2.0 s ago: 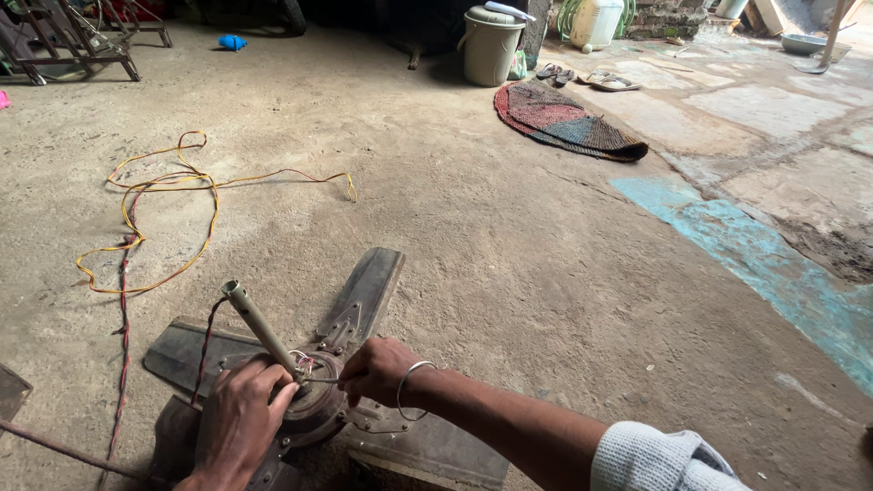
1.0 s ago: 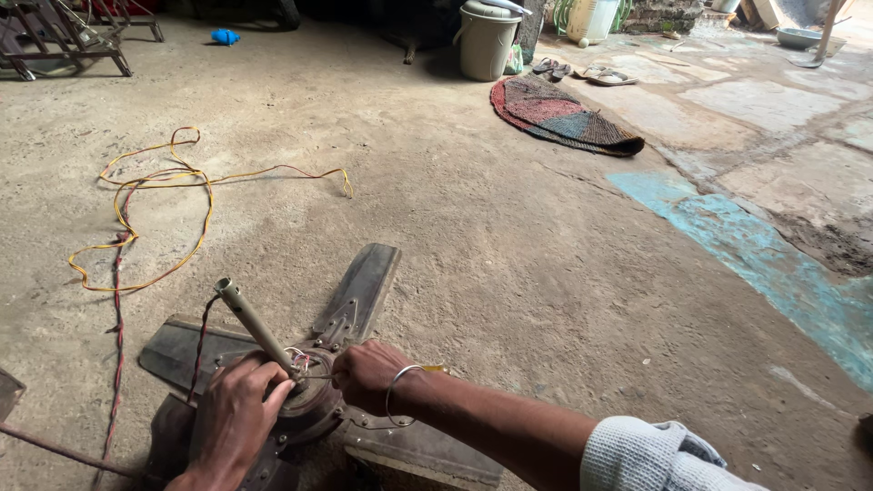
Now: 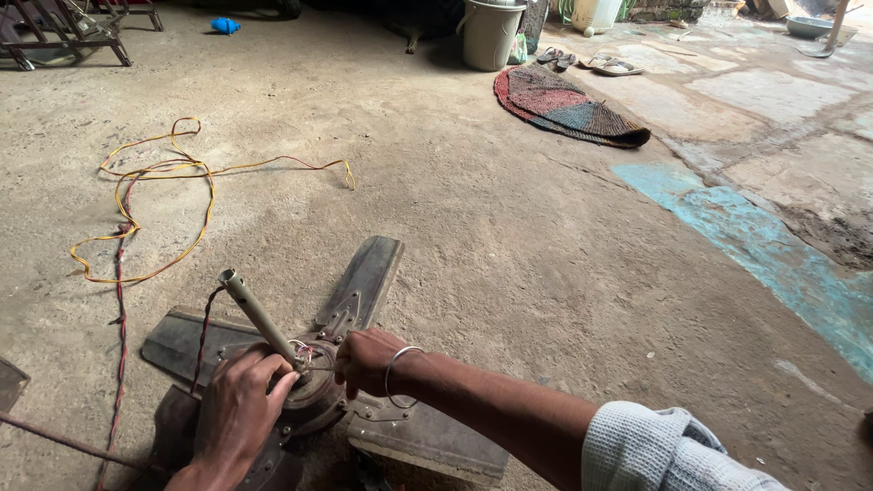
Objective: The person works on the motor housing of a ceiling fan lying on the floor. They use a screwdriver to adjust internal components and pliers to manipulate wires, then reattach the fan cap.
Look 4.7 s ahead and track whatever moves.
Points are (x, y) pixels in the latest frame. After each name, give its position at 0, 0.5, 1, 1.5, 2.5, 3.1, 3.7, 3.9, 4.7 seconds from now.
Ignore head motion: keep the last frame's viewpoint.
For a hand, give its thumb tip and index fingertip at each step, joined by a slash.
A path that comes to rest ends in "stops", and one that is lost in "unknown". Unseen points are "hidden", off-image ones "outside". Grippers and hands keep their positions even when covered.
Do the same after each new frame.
right hand: (337, 381)/(346, 389) (339, 371)/(341, 378) (338, 375)/(342, 381) (337, 373)/(337, 384) (330, 380)/(330, 379) (334, 373)/(334, 376) (342, 374)/(348, 389) (341, 375)/(341, 394) (337, 380)/(334, 377)

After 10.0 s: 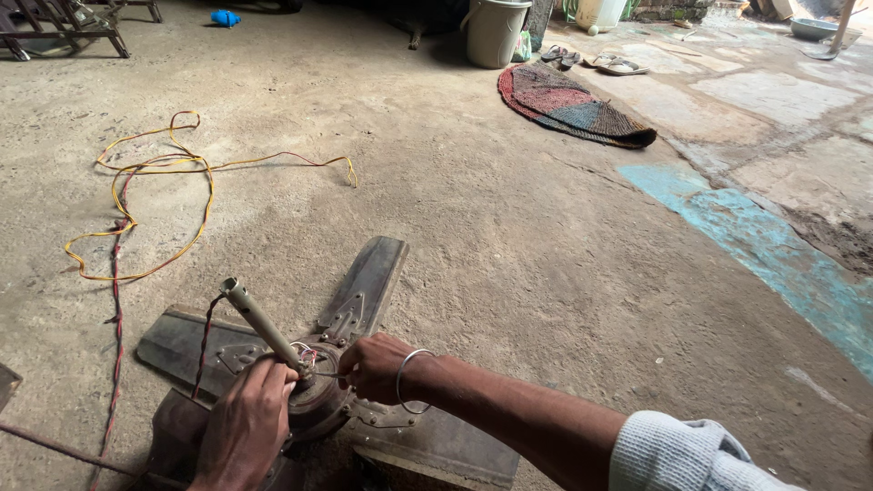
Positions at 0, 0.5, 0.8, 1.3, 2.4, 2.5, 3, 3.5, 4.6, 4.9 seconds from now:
right hand: (350, 382)/(348, 392) (345, 378)/(341, 381) (347, 378)/(341, 378) (345, 374)/(340, 379) (345, 376)/(351, 389) (341, 379)/(347, 394) (336, 387)/(350, 384) (337, 396)/(348, 388) (334, 383)/(348, 385) (335, 379)/(342, 388)

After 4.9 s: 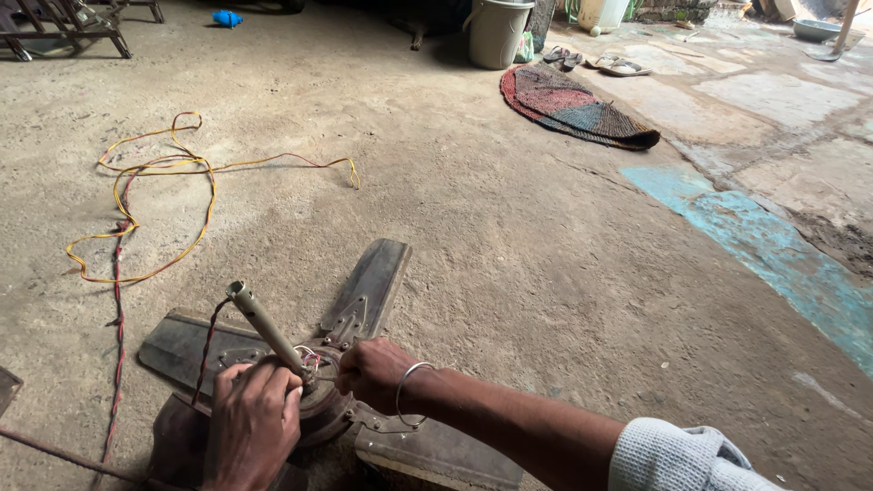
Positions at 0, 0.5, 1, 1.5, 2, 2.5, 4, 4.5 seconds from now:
screwdriver with yellow handle: (333, 379) (332, 378) (331, 375) (327, 359) (323, 354) (320, 355) stops
left hand: (298, 394)/(296, 379) (282, 398)/(282, 366) (278, 409)/(269, 394) (282, 402)/(271, 389) (283, 398)/(271, 391) (291, 399)/(283, 401) (289, 387)/(286, 375) (290, 398)/(289, 395)
right hand: (337, 383)/(345, 392) (338, 385)/(344, 387) (340, 384)/(345, 386) (330, 370)/(340, 372) (308, 397)/(324, 359) (306, 390)/(320, 358) (302, 382)/(310, 369) (303, 385)/(305, 374)

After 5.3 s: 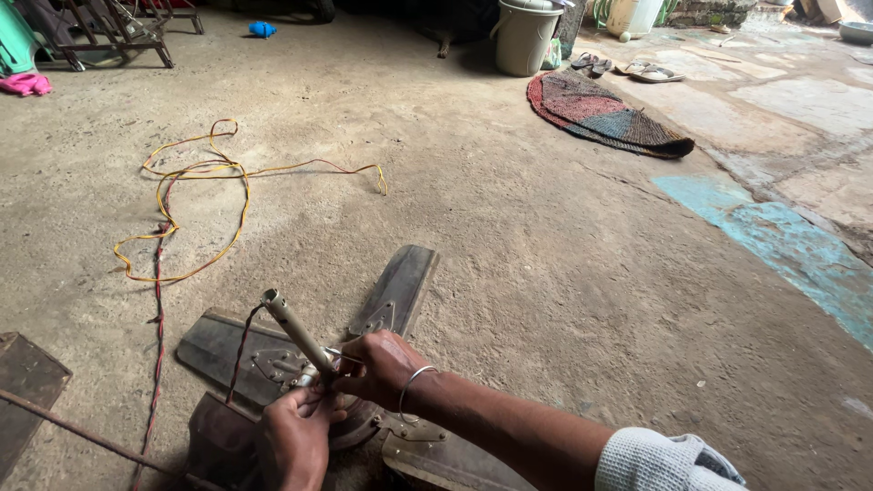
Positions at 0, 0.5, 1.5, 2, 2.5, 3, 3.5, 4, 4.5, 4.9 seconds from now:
screwdriver with yellow handle: (349, 357) (348, 358) (342, 352) (340, 358) (336, 361) (334, 362) (338, 372) (338, 365) (339, 359) (340, 352)
left hand: (332, 391)/(331, 383) (329, 394)/(333, 386) (333, 396)/(330, 390) (328, 391)/(328, 387) (332, 396)/(319, 388) (329, 392)/(327, 387) (336, 397)/(329, 382) (329, 414)/(330, 409) (324, 396)/(324, 393) (330, 392)/(328, 390)
right hand: (337, 388)/(343, 376) (337, 388)/(342, 378) (342, 373)/(344, 381) (337, 388)/(334, 377) (333, 393)/(329, 378) (330, 384)/(329, 377) (331, 406)/(344, 376) (333, 391)/(340, 376) (337, 386)/(337, 375) (337, 385)/(344, 371)

